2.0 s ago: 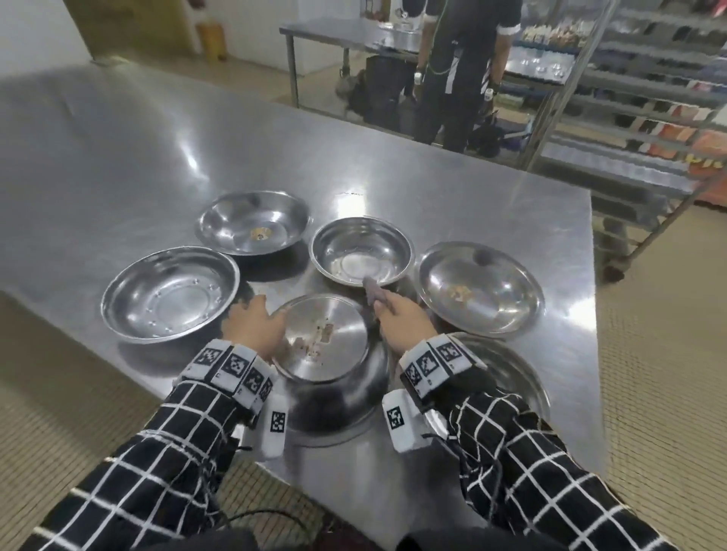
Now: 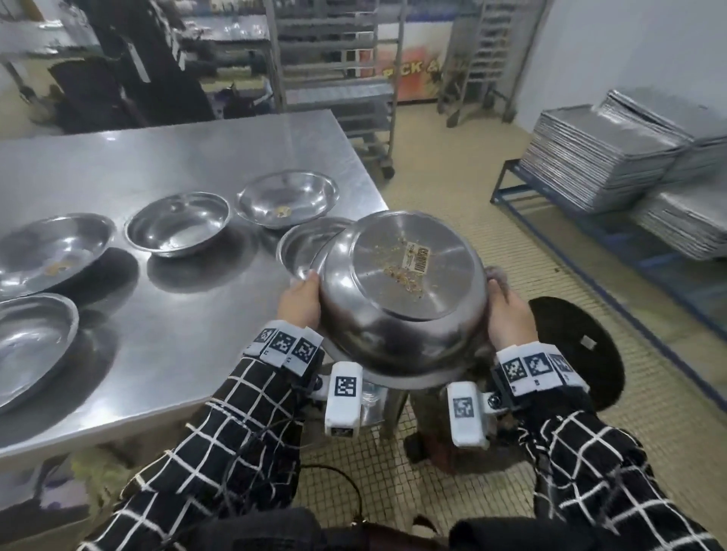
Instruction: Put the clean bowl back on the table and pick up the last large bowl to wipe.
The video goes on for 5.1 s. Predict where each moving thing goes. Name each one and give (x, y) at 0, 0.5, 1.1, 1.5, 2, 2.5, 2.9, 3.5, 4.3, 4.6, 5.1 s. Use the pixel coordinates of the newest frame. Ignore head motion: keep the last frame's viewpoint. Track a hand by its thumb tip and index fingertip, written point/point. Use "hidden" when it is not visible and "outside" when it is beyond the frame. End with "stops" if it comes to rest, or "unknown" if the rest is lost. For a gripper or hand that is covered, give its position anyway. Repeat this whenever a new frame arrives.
large stainless steel bowl: (404, 298) (527, 276) (506, 232) (499, 203) (506, 200) (535, 205) (530, 198) (535, 200) (548, 233) (544, 252) (552, 244)
small grey-purple cloth: (496, 277) (630, 262) (561, 178) (552, 213) (537, 174) (565, 180) (589, 192) (598, 189) (600, 255) (586, 205) (600, 219)
left hand: (327, 271)/(335, 285) (461, 245)/(455, 269) (457, 208)/(452, 222) (461, 184)/(459, 194) (473, 175)/(475, 184) (496, 176)/(509, 185) (487, 162)/(503, 173) (493, 162)/(507, 174) (518, 188)/(521, 202) (536, 206)/(533, 224) (539, 194)/(533, 217)
right hand: (499, 279)/(486, 284) (629, 267)/(615, 271) (570, 190)/(564, 180) (564, 223)/(549, 221) (543, 197)/(530, 181) (562, 203)/(565, 181) (582, 209)/(596, 188) (591, 204)/(605, 187) (605, 237)/(602, 240) (579, 211)/(577, 206) (601, 224)/(599, 214)

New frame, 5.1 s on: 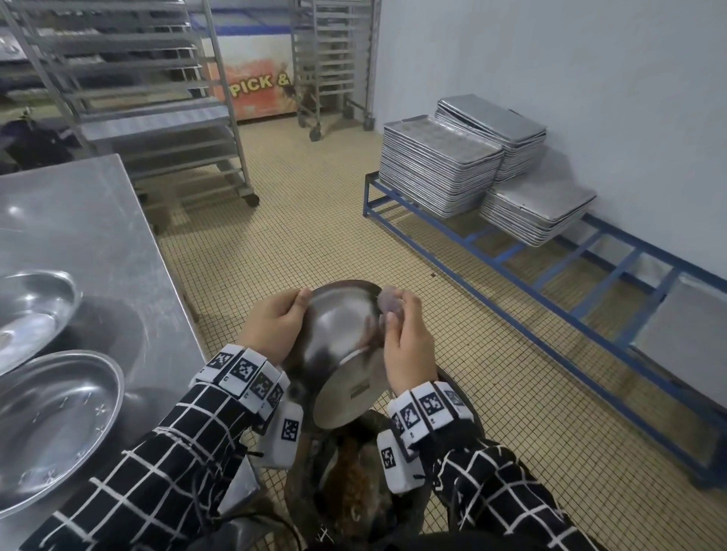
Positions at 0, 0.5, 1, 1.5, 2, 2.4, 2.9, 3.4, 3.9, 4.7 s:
large stainless steel bowl: (338, 351) (352, 346) (363, 373) (361, 360) (350, 364) (354, 355) (357, 370) (360, 383) (356, 370) (351, 353)
small grey-purple cloth: (390, 302) (413, 305) (388, 304) (361, 303) (398, 313) (397, 290) (434, 350) (395, 313) (408, 312) (406, 295)
left hand: (308, 289)/(307, 322) (308, 284)/(316, 310) (329, 317)/(337, 326) (325, 304)/(329, 325) (314, 304)/(315, 333) (328, 300)/(329, 324) (308, 324)/(311, 327) (338, 327)/(339, 348) (318, 303)/(329, 323) (315, 292)/(307, 335)
right hand: (390, 311)/(390, 294) (416, 307)/(406, 302) (413, 317)/(407, 323) (337, 342)/(339, 319) (397, 326)/(393, 312) (372, 315)/(380, 287) (430, 334)/(419, 342) (396, 313)/(390, 312) (404, 323)/(393, 321) (402, 314)/(403, 295)

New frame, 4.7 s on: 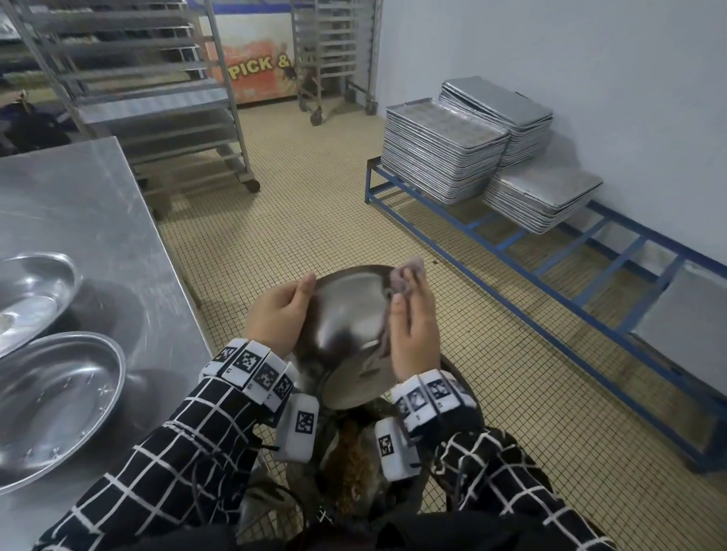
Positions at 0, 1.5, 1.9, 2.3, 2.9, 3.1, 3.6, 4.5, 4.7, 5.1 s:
large stainless steel bowl: (350, 335) (347, 333) (344, 332) (346, 342) (345, 357) (361, 344) (342, 333) (336, 337) (343, 333) (361, 339)
small grey-purple cloth: (406, 278) (417, 303) (381, 270) (427, 309) (363, 290) (370, 280) (413, 289) (370, 276) (364, 275) (439, 362)
left hand: (313, 274)/(306, 317) (298, 278)/(308, 298) (314, 273)/(321, 299) (288, 296)/(297, 307) (332, 296)/(330, 316) (322, 287)/(330, 305) (298, 284)/(309, 301) (306, 279)/(312, 296) (314, 272)/(318, 295) (286, 269)/(298, 307)
right hand: (401, 297)/(403, 279) (428, 298)/(415, 298) (356, 297)/(363, 268) (423, 300)/(413, 301) (364, 296)/(365, 278) (345, 314)/(349, 287) (407, 291)/(395, 291) (373, 301)/(365, 291) (340, 315)/(342, 289) (441, 302)/(415, 317)

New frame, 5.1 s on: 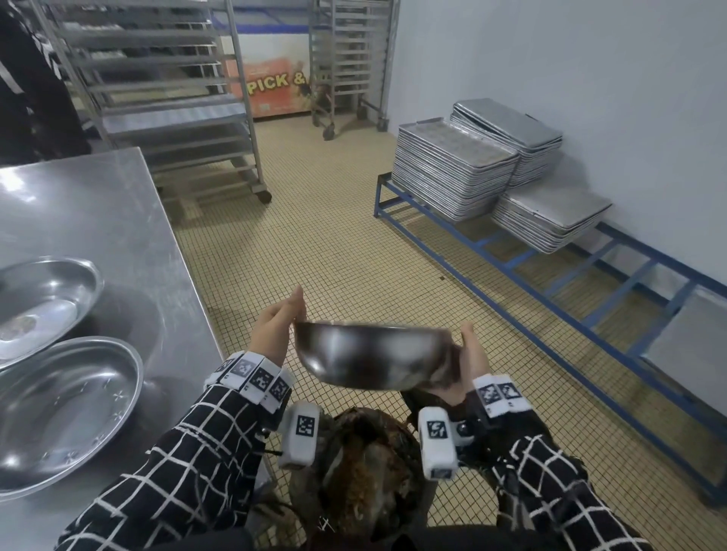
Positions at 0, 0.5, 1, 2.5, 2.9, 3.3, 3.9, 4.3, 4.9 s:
large stainless steel bowl: (376, 354) (377, 309) (353, 291) (395, 237) (400, 231) (391, 229) (377, 233) (379, 241) (328, 219)
small grey-purple cloth: (452, 381) (445, 346) (437, 307) (377, 304) (355, 301) (396, 271) (451, 263) (460, 283) (421, 299)
left hand: (306, 283)/(315, 320) (324, 317)/(316, 316) (306, 306)/(300, 290) (345, 268)/(345, 263) (345, 260)/(354, 272) (335, 250)/(339, 244) (321, 257)/(333, 268) (332, 275)/(305, 242) (299, 281)/(303, 286)
right hand: (456, 320)/(429, 335) (451, 325)/(449, 316) (437, 303)/(433, 298) (383, 309)/(378, 308) (355, 302)/(348, 292) (371, 296)/(374, 274) (430, 269)/(467, 248) (437, 282)/(467, 265) (406, 293)/(404, 295)

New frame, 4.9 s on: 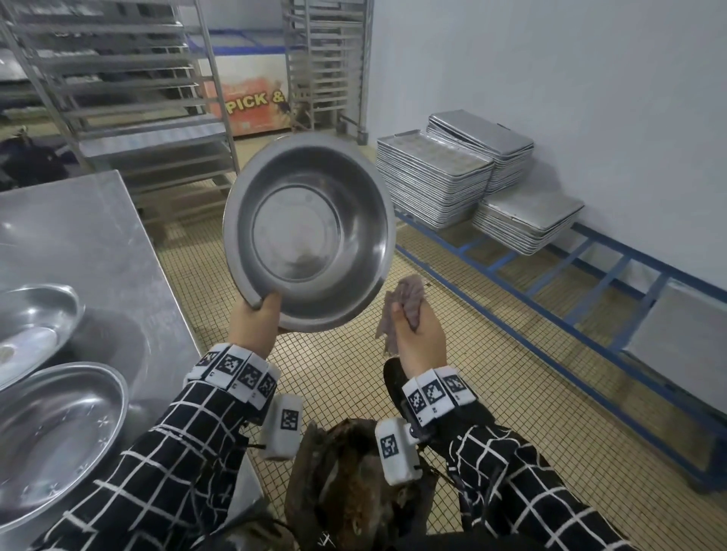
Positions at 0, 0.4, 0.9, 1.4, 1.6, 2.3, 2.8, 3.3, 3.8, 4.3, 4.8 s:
large stainless steel bowl: (309, 232) (361, 249) (342, 225) (337, 268) (331, 286) (299, 244) (337, 259) (345, 239) (340, 280) (338, 247) (309, 245)
small grey-purple cloth: (403, 304) (322, 299) (326, 304) (424, 264) (421, 278) (383, 317) (328, 311) (331, 314) (430, 256) (421, 297) (402, 311)
left hand: (283, 293)/(288, 298) (298, 274)/(313, 295) (290, 259)/(295, 258) (281, 286)/(288, 295) (274, 289)/(276, 293) (270, 308)/(274, 308) (278, 280)/(283, 277) (290, 273)/(288, 267) (284, 301)/(286, 301) (304, 291)/(266, 268) (270, 297)/(273, 298)
right hand: (388, 299)/(387, 302) (307, 335)/(309, 300) (316, 326)/(313, 310) (409, 271)/(421, 254) (405, 281)/(413, 278) (376, 310)/(376, 321) (320, 332)/(314, 307) (316, 328)/(311, 310) (407, 266)/(425, 249) (403, 288)/(415, 287) (393, 301)/(398, 284)

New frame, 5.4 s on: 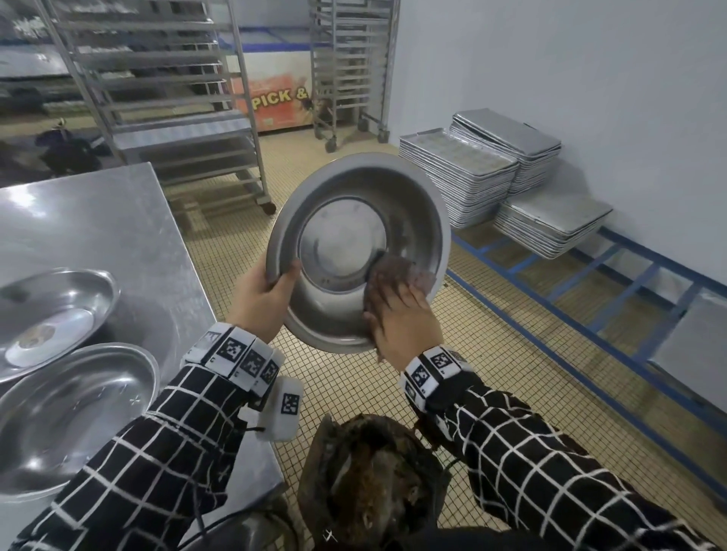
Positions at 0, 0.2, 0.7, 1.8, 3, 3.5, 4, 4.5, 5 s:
large stainless steel bowl: (358, 252) (358, 237) (356, 261) (347, 248) (350, 265) (359, 260) (328, 235) (352, 274) (350, 262)
small grey-purple cloth: (393, 278) (346, 297) (444, 247) (393, 303) (442, 246) (446, 281) (420, 302) (351, 320) (342, 324)
left hand: (297, 259)/(303, 261) (298, 252)/(304, 255) (299, 272)/(305, 277) (305, 285)/(310, 286) (291, 264)/(297, 269) (308, 285)/(284, 251) (292, 290)/(294, 288) (292, 273)/(297, 272) (297, 265)/(300, 261)
right hand: (363, 315)/(367, 285) (331, 323)/(327, 304) (429, 262)/(456, 232) (370, 304)/(369, 296) (423, 270)/(448, 246) (429, 287)/(438, 282) (415, 287)/(409, 299) (336, 349)/(328, 323) (343, 340)/(329, 334)

